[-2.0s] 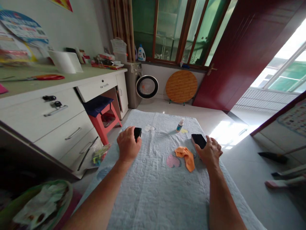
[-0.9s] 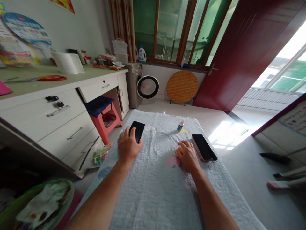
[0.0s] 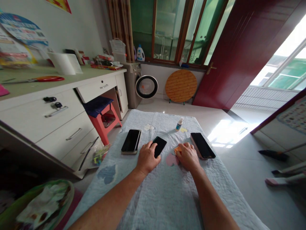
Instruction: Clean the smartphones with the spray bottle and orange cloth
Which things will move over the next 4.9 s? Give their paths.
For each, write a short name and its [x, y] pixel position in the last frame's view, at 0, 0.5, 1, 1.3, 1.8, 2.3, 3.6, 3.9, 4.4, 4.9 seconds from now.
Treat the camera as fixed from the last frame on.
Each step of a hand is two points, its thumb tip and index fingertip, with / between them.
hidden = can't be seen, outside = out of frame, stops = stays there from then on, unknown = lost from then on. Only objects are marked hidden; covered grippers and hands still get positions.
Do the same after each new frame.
black smartphone: [157, 147] [157, 148] [162, 154] [163, 155] [162, 154] [164, 153] [163, 156] [163, 160] [163, 161] [167, 164]
orange cloth: [177, 151] [179, 152] [178, 155] [172, 149] [167, 151] [167, 153] [171, 156] [171, 161] [167, 160] [168, 157]
left hand: [158, 155]/[158, 145] [159, 159]/[153, 143] [162, 172]/[162, 146] [162, 172]/[163, 145] [161, 169]/[163, 145] [165, 168]/[163, 145] [152, 155]/[154, 146] [152, 153]/[152, 147] [153, 153]/[153, 145] [158, 151]/[159, 142]
right hand: [178, 152]/[178, 149] [183, 153]/[179, 149] [181, 151]/[175, 147] [176, 150]/[172, 141] [171, 152]/[167, 149] [170, 150]/[166, 149] [175, 153]/[174, 155] [173, 157]/[174, 161] [171, 156]/[170, 159] [171, 155]/[170, 156]

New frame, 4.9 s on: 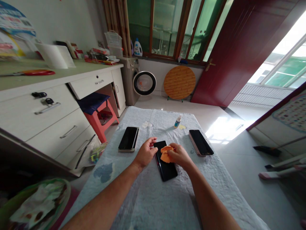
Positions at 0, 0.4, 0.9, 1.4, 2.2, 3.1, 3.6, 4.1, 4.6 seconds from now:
black smartphone: [165, 161] [163, 156] [164, 153] stops
orange cloth: [166, 154] [165, 150] [165, 146] [163, 151] [163, 155] [161, 148] [161, 145] [162, 148] [163, 150]
left hand: [156, 148]/[157, 139] [156, 149]/[157, 137] [167, 168]/[162, 142] [167, 158]/[164, 142] [161, 150]/[163, 148] [154, 142]/[155, 143] [157, 144]/[155, 142] [158, 150]/[161, 145] [159, 147]/[160, 144]
right hand: [170, 152]/[168, 153] [167, 148]/[165, 148] [167, 144]/[166, 143] [166, 149]/[163, 145] [162, 151]/[165, 149] [166, 147]/[167, 146] stops

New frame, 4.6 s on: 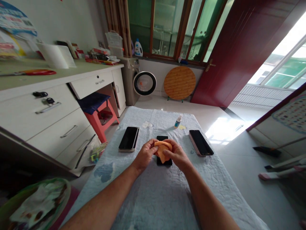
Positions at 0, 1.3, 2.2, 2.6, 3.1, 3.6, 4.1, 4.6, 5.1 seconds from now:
orange cloth: [163, 150] [167, 143] [166, 146] [163, 160] [166, 145] [160, 156] [161, 154] [161, 150] [166, 146]
left hand: [159, 147]/[161, 144] [160, 150]/[161, 146] [165, 169]/[160, 143] stops

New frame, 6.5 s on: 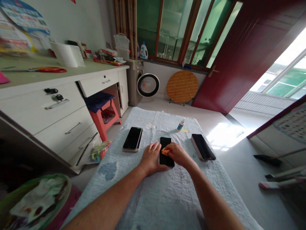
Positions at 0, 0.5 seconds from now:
orange cloth: [165, 151] [164, 138]
right hand: [169, 153]/[163, 152] [166, 139]/[164, 138]

